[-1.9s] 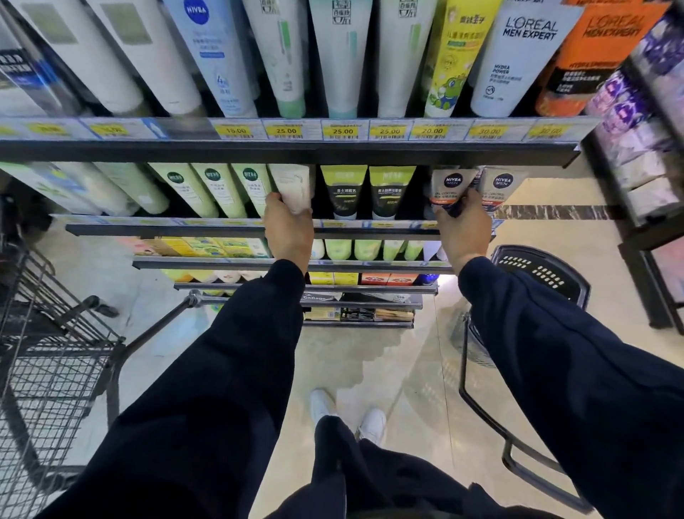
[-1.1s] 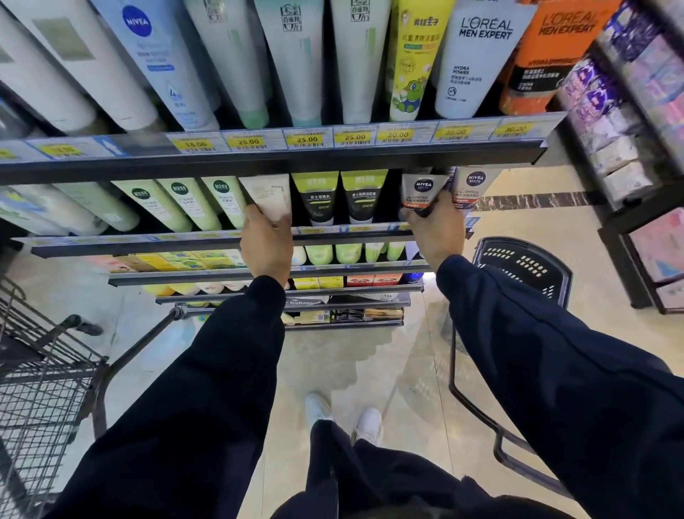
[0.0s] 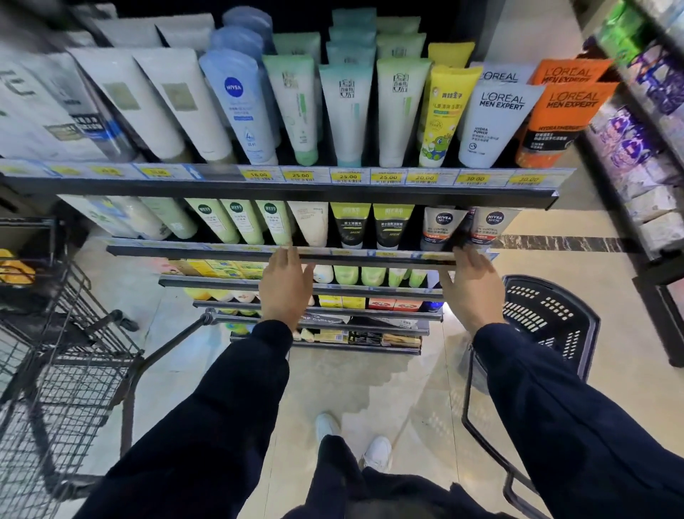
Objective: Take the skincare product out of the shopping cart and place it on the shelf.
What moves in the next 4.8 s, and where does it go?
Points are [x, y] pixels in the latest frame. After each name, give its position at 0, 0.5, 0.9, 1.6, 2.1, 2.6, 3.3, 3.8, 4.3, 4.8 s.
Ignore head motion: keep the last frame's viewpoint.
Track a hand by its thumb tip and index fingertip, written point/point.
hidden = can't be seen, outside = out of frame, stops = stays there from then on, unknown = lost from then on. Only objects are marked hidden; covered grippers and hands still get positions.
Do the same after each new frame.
left hand: [311, 264]/[294, 255] [252, 291]/[234, 289] [207, 276]/[193, 271] [173, 235]/[156, 225] [183, 232]/[168, 228] [180, 234]/[166, 233] [147, 232]/[158, 227] [214, 237]/[222, 222] [303, 156]/[295, 140] [352, 141]/[326, 116]
right hand: [444, 269]/[456, 258] [361, 288]/[369, 265] [291, 277]/[303, 258] [265, 241]/[293, 230] [265, 229]/[285, 238] [264, 232]/[283, 239] [260, 241]/[279, 225] [344, 256]/[360, 235] [416, 160]/[436, 146] [434, 137]/[467, 127]

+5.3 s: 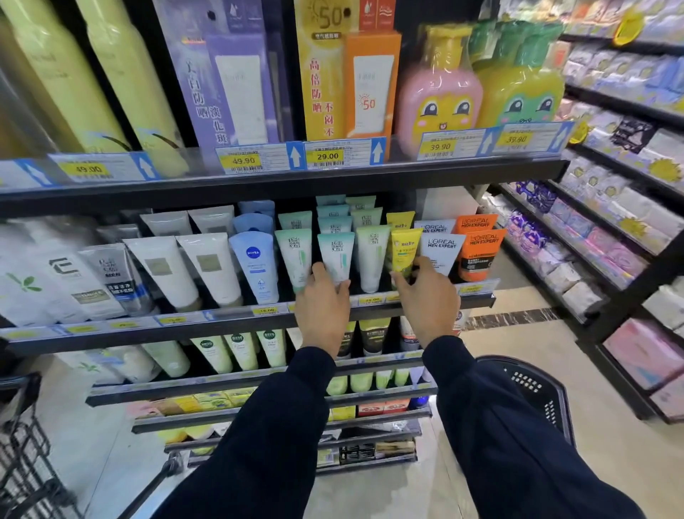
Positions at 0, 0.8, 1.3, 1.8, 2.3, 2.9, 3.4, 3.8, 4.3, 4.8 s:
left hand: [346, 279]/[326, 276] [345, 285]/[323, 279] [372, 291]/[348, 277] [384, 279]/[360, 266] [380, 273]/[361, 271] [380, 280]/[362, 276] [365, 294]/[345, 281] [303, 289]/[283, 281] [310, 276]/[290, 277] [308, 280]/[294, 281]
right hand: [395, 269]/[414, 266] [396, 273]/[417, 271] [437, 272]/[457, 262] [433, 269]/[450, 257] [425, 271]/[451, 258] [424, 274]/[448, 260] [429, 282]/[446, 264] [373, 284]/[388, 267] [364, 279]/[388, 262] [366, 278]/[389, 260]

